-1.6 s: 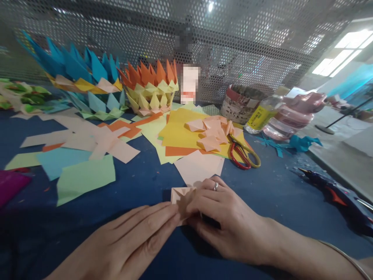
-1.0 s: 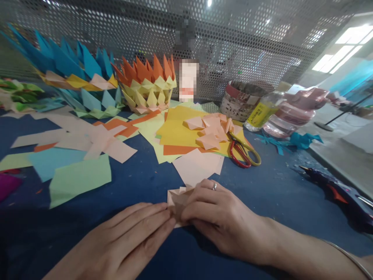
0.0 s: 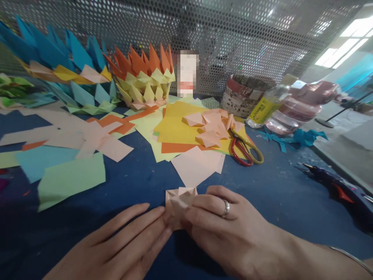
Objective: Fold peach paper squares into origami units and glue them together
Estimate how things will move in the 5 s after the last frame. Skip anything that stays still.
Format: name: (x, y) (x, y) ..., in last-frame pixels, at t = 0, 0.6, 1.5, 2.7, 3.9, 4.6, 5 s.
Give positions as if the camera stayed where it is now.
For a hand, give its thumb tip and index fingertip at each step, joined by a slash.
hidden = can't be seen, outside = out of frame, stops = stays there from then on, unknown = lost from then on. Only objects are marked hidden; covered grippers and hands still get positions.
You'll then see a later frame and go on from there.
peach folded origami unit: (180, 206) (183, 209) (179, 215) (181, 221) (177, 207) stops
left hand: (151, 258)/(174, 230) (134, 249)/(171, 234) (136, 244)/(173, 233) (174, 209)/(174, 211) (167, 206)/(167, 214) (170, 196)/(167, 195) (173, 196)/(167, 198)
right hand: (193, 231)/(187, 233) (208, 191)/(189, 202) (205, 218)/(191, 236) (188, 206)/(192, 203) (182, 213)/(192, 224) (188, 204)/(200, 214) (192, 201)/(198, 212)

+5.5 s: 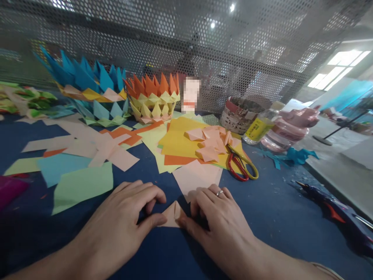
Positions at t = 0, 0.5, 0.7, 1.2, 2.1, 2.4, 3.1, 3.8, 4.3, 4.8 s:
peach folded origami unit: (174, 216) (174, 217) (173, 217) (170, 225) (169, 226) (169, 227) (170, 229) (170, 229) (172, 228) (173, 226)
left hand: (161, 204)/(162, 205) (155, 208)/(164, 203) (150, 209)/(165, 199) (164, 213)/(169, 213) (161, 224)/(165, 216) (161, 222)/(164, 215) (165, 216)/(161, 225) (158, 220)/(167, 235) (154, 227)/(171, 232) (142, 241)/(168, 231)
right hand: (182, 216)/(195, 218) (185, 223)/(192, 213) (189, 222)/(188, 214) (185, 223)/(183, 220) (176, 225)/(181, 223) (177, 226)/(182, 223) (181, 222)/(179, 228) (179, 220)/(175, 232) (183, 221)/(177, 237) (186, 222)/(181, 238)

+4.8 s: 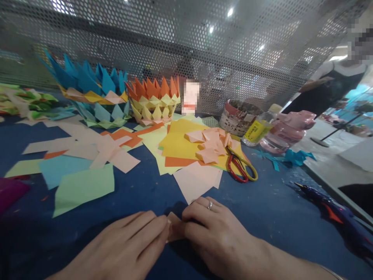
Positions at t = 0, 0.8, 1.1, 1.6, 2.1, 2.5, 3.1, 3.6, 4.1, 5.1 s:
peach folded origami unit: (174, 228) (173, 232) (173, 232) (174, 231) (173, 231) (175, 230) (175, 231) (174, 228) (174, 229) (167, 232)
left hand: (144, 243)/(170, 232) (158, 222)/(167, 234) (158, 230)/(170, 236) (157, 236)/(172, 229) (157, 231)/(170, 232) (160, 253)/(173, 242) (157, 253)/(168, 244) (162, 248)/(175, 241) (162, 249)/(172, 240) unknown
right hand: (187, 223)/(182, 239) (182, 221)/(181, 232) (181, 225)/(180, 236) (183, 226)/(183, 242) (184, 226)/(185, 239) (184, 234)/(186, 247) (188, 236)/(190, 250) (187, 237)/(185, 248) (189, 235)/(192, 251) (179, 227)/(180, 219)

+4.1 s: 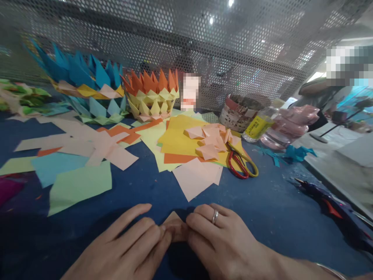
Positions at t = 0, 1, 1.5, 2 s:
peach folded origami unit: (174, 226) (167, 230) (170, 218) (214, 153)
right hand: (189, 232)/(193, 248) (179, 224)/(180, 216) (176, 225)/(189, 220) (219, 154)/(220, 148)

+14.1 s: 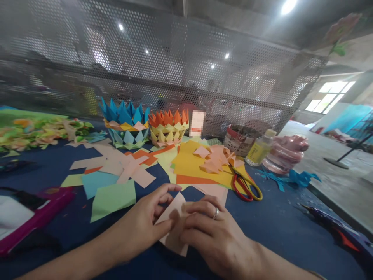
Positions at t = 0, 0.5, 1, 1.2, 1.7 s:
peach paper square: (175, 224) (176, 218) (183, 223) (186, 228) (183, 226)
left hand: (182, 217)/(181, 190) (175, 211)/(179, 189) (162, 239)/(184, 248) (159, 244)/(185, 255) (160, 252)/(193, 253)
right hand: (190, 231)/(178, 242) (192, 224)/(183, 236) (196, 226)/(191, 242) (197, 236)/(194, 250) (187, 241)/(194, 244)

